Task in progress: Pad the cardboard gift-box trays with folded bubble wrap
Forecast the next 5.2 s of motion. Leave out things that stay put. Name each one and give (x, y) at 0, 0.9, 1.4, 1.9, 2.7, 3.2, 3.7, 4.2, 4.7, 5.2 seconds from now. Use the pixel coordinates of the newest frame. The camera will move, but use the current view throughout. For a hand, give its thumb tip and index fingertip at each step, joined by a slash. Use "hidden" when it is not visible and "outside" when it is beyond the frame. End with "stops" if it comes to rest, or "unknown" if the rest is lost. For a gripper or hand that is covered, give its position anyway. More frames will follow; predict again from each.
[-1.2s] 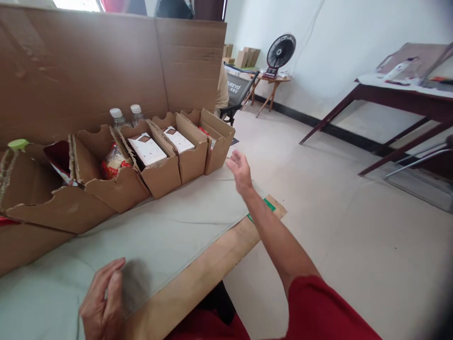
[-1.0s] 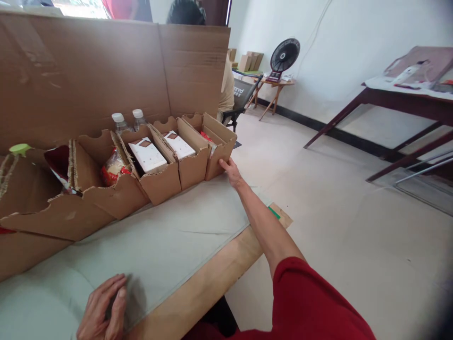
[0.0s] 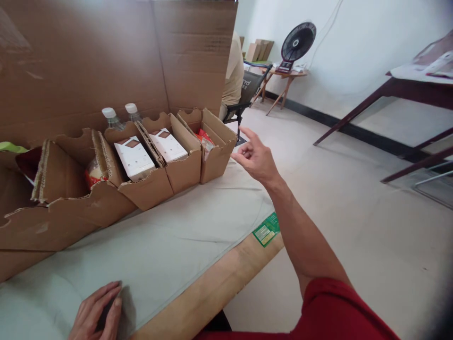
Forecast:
cardboard tray with red snack packets: (211, 144) (211, 144) (185, 202) (160, 198) (154, 206) stops
short bubble wrap sheet: hidden hidden hidden hidden hidden outside hidden outside (104, 331) (122, 314)
right hand: (230, 154)/(233, 135) (288, 175)/(277, 173) (224, 202)/(214, 197) (192, 217)/(195, 204) unknown

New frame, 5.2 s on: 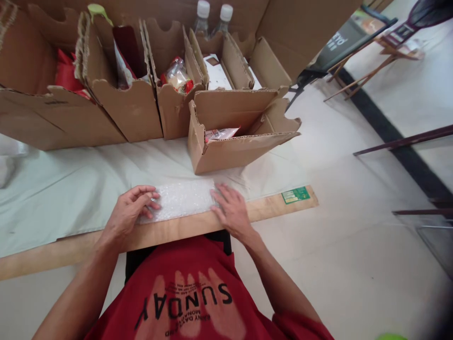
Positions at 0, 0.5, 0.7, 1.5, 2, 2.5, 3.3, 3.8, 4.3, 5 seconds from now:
cardboard tray with red snack packets: (237, 132) (237, 132) (237, 132) (237, 132) (237, 132) (237, 132) (237, 132) (237, 132) (238, 133) (249, 124)
short bubble wrap sheet: (184, 200) (179, 200) (183, 211) (162, 203) (156, 197) (161, 201) (171, 226) (263, 183) (249, 126) (255, 124)
left hand: (156, 192)/(155, 191) (148, 210)/(144, 216) (142, 208)/(140, 212) (154, 241)/(164, 228) (150, 220)/(146, 203) (148, 212)/(149, 204) (169, 231)/(171, 226) (203, 170)/(207, 136) (210, 157)/(223, 152) (206, 157)/(213, 137)
right hand: (210, 205)/(209, 192) (208, 188)/(208, 189) (212, 208)/(213, 190) (186, 227)/(180, 221) (176, 221)/(164, 219) (172, 218)/(165, 210) (170, 247)/(172, 202) (282, 176)/(279, 171) (253, 122)/(252, 126) (282, 103)/(272, 101)

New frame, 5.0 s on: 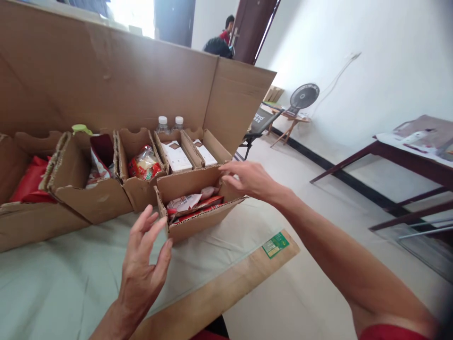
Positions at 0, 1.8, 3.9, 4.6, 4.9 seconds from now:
cardboard tray with red snack packets: (200, 200) (157, 241) (235, 155) (230, 154) (230, 154)
cardboard tray with white box: (209, 150) (209, 150) (209, 150) (215, 172) (248, 227)
left hand: (166, 238)/(168, 219) (107, 303)/(108, 270) (174, 271)/(179, 259) (172, 270)/(179, 260) (173, 269)/(171, 246)
right hand: (224, 176)/(218, 173) (190, 263)/(192, 249) (223, 182)/(245, 165) (222, 187)/(220, 186) (288, 264)/(284, 257)

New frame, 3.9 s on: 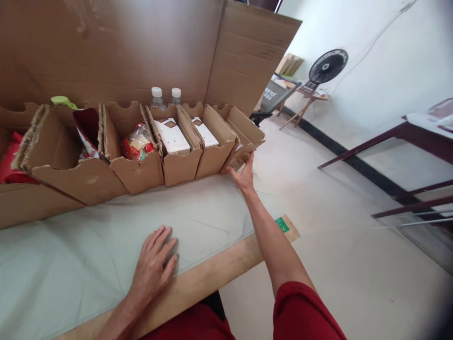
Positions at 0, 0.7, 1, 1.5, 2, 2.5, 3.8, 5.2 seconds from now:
cardboard tray with white box: (210, 140) (215, 152) (249, 213) (238, 215) (149, 188) (139, 190) stops
flat bubble wrap strip: hidden hidden hidden hidden outside outside (123, 264) outside
left hand: (172, 251)/(177, 240) (170, 250)/(177, 241) (170, 249)/(168, 228) (195, 247)/(185, 217) (118, 237)/(105, 212) outside (44, 306)/(39, 303) outside
right hand: (225, 164)/(251, 146) (223, 170)/(221, 169) (289, 251)/(285, 244) (246, 245)/(250, 226) (184, 214)/(189, 202) (178, 239)/(179, 231) (167, 246)/(168, 239) (135, 250)/(137, 244)

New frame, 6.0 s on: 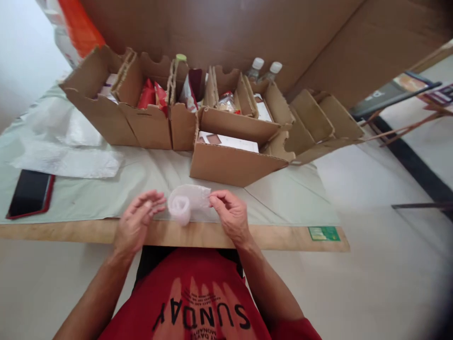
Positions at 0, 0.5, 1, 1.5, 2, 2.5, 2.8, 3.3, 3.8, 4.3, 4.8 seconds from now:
long curled bubble wrap strip: (187, 202) (208, 216) (232, 216) (174, 200) (172, 205) (166, 203) (166, 201) (165, 193) (165, 190) (165, 196) (167, 203)
left hand: (158, 200)/(158, 194) (217, 210)/(219, 194) (171, 218)/(164, 221) (155, 149)/(158, 135) (165, 173)/(172, 165) (167, 173)/(173, 165) (144, 214)/(156, 189) (158, 217)/(156, 200) (161, 212)/(160, 200) (159, 207)/(160, 197) (163, 204)/(159, 193)
right hand: (208, 194)/(206, 199) (236, 198)/(230, 201) (289, 192)/(290, 199) (197, 259)/(197, 252) (168, 199)/(164, 184) (194, 250)/(178, 242) (180, 226)/(171, 223) (182, 229)/(174, 225) (181, 223)/(175, 214) (177, 223)/(172, 212) (174, 220)/(171, 208)

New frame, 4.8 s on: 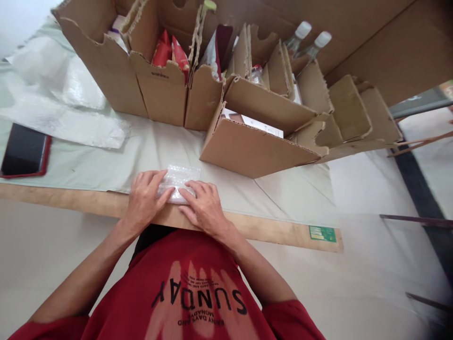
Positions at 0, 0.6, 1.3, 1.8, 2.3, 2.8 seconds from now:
long curled bubble wrap strip: (178, 185) (178, 200) (209, 218) (323, 134) (300, 140) (292, 144)
left hand: (170, 186)/(167, 174) (183, 205)/(182, 196) (205, 224)/(207, 217) (201, 197)/(201, 191) (201, 200)/(205, 195) (204, 202)/(206, 197)
right hand: (180, 204)/(178, 191) (187, 213)/(186, 203) (218, 223)/(215, 213) (343, 127)/(338, 117) (310, 142)/(296, 139) (294, 144)/(287, 143)

